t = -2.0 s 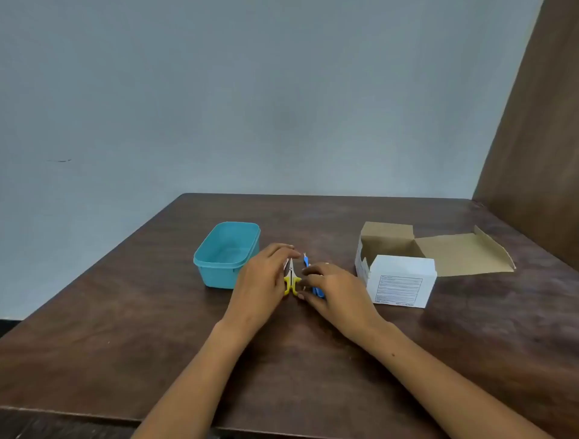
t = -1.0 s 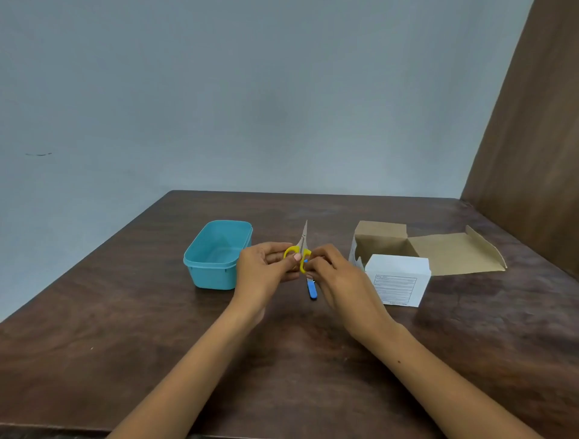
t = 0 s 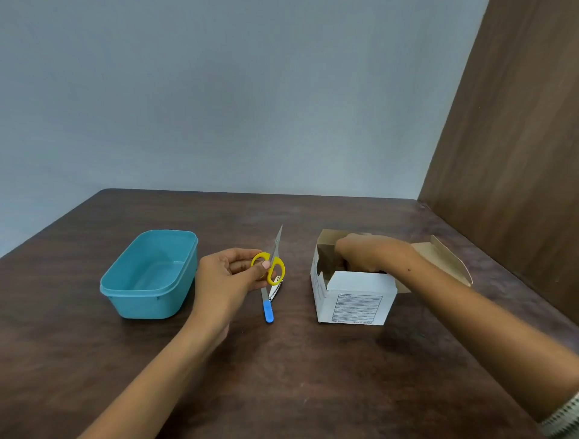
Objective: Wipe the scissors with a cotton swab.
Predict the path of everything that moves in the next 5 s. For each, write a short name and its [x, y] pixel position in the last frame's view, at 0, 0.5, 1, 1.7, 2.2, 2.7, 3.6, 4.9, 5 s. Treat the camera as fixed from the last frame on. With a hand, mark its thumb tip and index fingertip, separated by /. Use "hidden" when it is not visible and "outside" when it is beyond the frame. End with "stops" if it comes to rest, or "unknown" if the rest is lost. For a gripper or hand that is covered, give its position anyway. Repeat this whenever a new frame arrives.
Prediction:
small yellow-handled scissors: [272, 256] [268, 252] [253, 262] [253, 282] [250, 281] [244, 272] [246, 268] stops
white cotton swab pad: hidden [350, 256] [258, 234] [250, 267] [247, 267] [249, 265] hidden [242, 274] [238, 277]
left hand: [267, 261]/[265, 254] [263, 259]/[261, 252] [246, 270]/[241, 261] [248, 294]/[245, 279] [246, 291]/[244, 276] [242, 282]/[240, 268] [233, 277]/[242, 265] [228, 273]/[237, 262] [227, 274]/[235, 263]
right hand: [348, 265]/[343, 269] [359, 250]/[349, 251] [266, 244]/[258, 235] [258, 279]/[247, 271] [254, 281]/[246, 270] [252, 277]/[245, 267] [240, 291]/[232, 288] [256, 275]/[249, 275] [255, 280]/[245, 279]

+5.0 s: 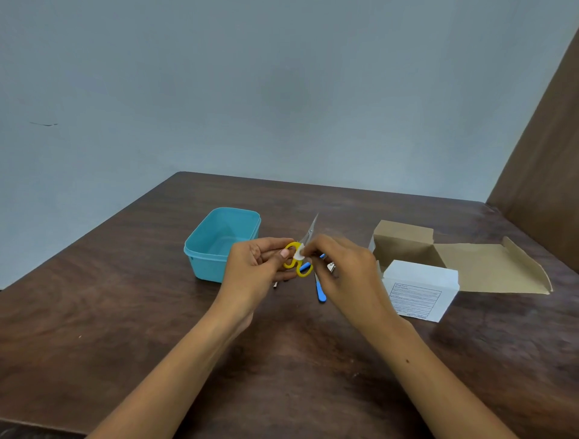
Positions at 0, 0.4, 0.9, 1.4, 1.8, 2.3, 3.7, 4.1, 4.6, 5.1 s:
small yellow-handled scissors: [303, 245] [303, 246] [303, 244] [298, 240] [297, 235] [300, 241] [310, 247] [308, 239] [305, 243] [298, 243]
white cotton swab pad: [299, 253] [300, 255] [304, 245] [292, 257] [313, 251] [306, 260] [300, 242] [306, 240] [313, 239] [306, 252]
left hand: [289, 250]/[296, 241] [288, 251]/[295, 243] [286, 249]/[294, 240] [283, 245]/[291, 236] [279, 241]/[287, 233] [282, 246]/[292, 236] [298, 251]/[306, 240] [293, 248]/[301, 243] [289, 248]/[297, 243] [282, 247]/[288, 239]
right hand: [314, 258]/[306, 256] [314, 258]/[306, 257] [317, 254]/[308, 251] [307, 265]/[295, 264] [326, 249]/[319, 248] [309, 256]/[305, 252] [308, 246]/[301, 239] [294, 269]/[283, 267] [329, 246]/[318, 242] [313, 259]/[307, 253]

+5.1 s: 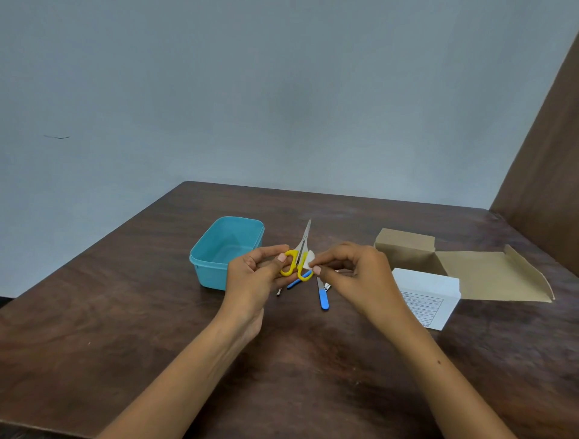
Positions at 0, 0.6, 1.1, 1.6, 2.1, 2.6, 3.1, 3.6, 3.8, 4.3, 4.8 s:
small yellow-handled scissors: [300, 251] [303, 255] [293, 252] [307, 258] [309, 260] [311, 263] [305, 255] [300, 253] [302, 254] stops
white cotton swab pad: [308, 260] [309, 250] [313, 250] [304, 250] [310, 256] [308, 266] [306, 257] [301, 271] [306, 265] [302, 283] [311, 270]
left hand: [285, 255]/[290, 248] [307, 250]/[313, 257] [299, 249]/[313, 249] [302, 250]/[322, 257] [305, 252]/[324, 261] [308, 251]/[330, 262] [304, 249]/[320, 245] [299, 251]/[313, 245] [303, 252]/[316, 245] [298, 251]/[313, 248] [302, 254]/[316, 249]
right hand: [315, 267]/[309, 261] [314, 263]/[305, 259] [320, 254]/[315, 251] [314, 259]/[303, 252] [318, 263]/[310, 260] [316, 262]/[306, 261] [314, 264]/[303, 257] [309, 275]/[297, 271] [312, 269]/[303, 260] [309, 285]/[299, 283] [318, 277]/[307, 276]

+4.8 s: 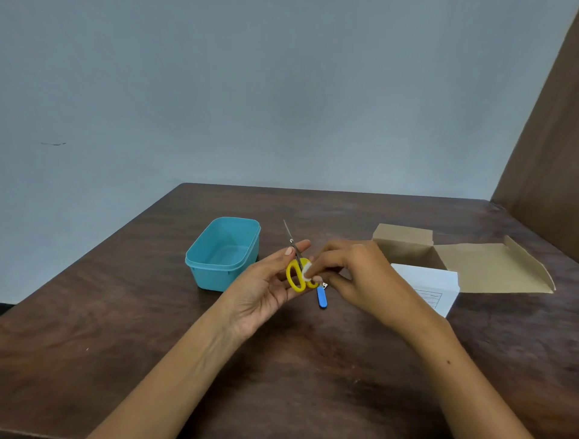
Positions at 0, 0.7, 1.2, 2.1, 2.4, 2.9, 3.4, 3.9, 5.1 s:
small yellow-handled scissors: [298, 256] [305, 262] [294, 268] [286, 265] [286, 262] [296, 267] [298, 272] stops
white cotton swab pad: [307, 269] [306, 260] [304, 269] [306, 277] [305, 270] [308, 267] [308, 261] [307, 256] [303, 262]
left hand: [297, 252]/[312, 247] [305, 256]/[321, 255] [293, 257]/[308, 262] [284, 254]/[300, 257] [284, 252]/[299, 254] [296, 257]/[312, 261] [297, 261]/[311, 266] [312, 296]/[322, 270] [309, 286]/[299, 271]
right hand: [314, 276]/[303, 275] [314, 261]/[303, 259] [314, 274]/[301, 275] [312, 280]/[303, 276] [312, 274]/[305, 270] [315, 268]/[308, 264] [310, 272]/[301, 271] [320, 260]/[307, 259] [307, 273]/[302, 266]

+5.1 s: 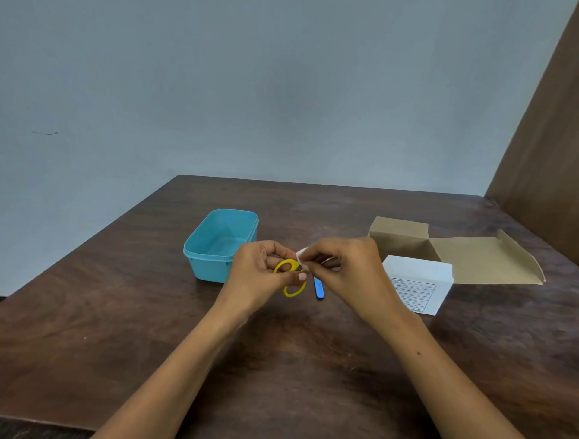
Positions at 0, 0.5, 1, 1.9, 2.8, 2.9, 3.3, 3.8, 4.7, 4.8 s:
small yellow-handled scissors: [300, 264] [306, 264] [305, 262] [303, 259] [302, 252] [300, 252] [300, 254] [300, 256] stops
white cotton swab pad: [301, 253] [310, 249] [320, 241] [318, 238] [331, 226] [329, 227] [327, 227] [321, 228] [309, 239] [315, 234]
left hand: [307, 277]/[297, 262] [310, 272]/[303, 262] [309, 272]/[304, 260] [307, 268]/[302, 257] [304, 260]/[298, 251] [302, 261]/[295, 253] [302, 262]/[294, 253] [307, 266]/[301, 261] [310, 275]/[292, 265] [312, 278]/[293, 266]
right hand: [305, 264]/[300, 257] [316, 252]/[313, 248] [326, 244]/[325, 241] [325, 243]/[322, 237] [341, 230]/[339, 225] [338, 231]/[336, 227] [335, 232]/[334, 225] [332, 234]/[331, 229] [316, 247]/[315, 246] [323, 243]/[322, 242]

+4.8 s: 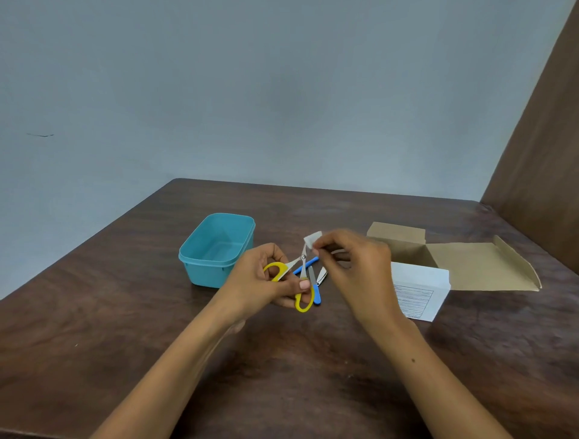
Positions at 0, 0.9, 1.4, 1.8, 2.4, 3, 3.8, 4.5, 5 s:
white cotton swab pad: [312, 240] [323, 231] [323, 238] [319, 242] [338, 234] [297, 250] [300, 256] stops
left hand: [308, 285]/[289, 271] [312, 288]/[293, 272] [314, 289]/[295, 273] [310, 273]/[311, 260] [312, 271]/[314, 257] [289, 240]/[319, 257] [296, 257]/[314, 266] [300, 270]/[312, 263] [297, 262]/[308, 250]
right hand: [319, 249]/[318, 248] [329, 237]/[332, 236] [326, 244]/[329, 243] [320, 242]/[327, 223] [339, 231]/[350, 215] [302, 259]/[297, 252] [307, 263]/[306, 259] [312, 262]/[311, 257] [305, 263]/[307, 260]

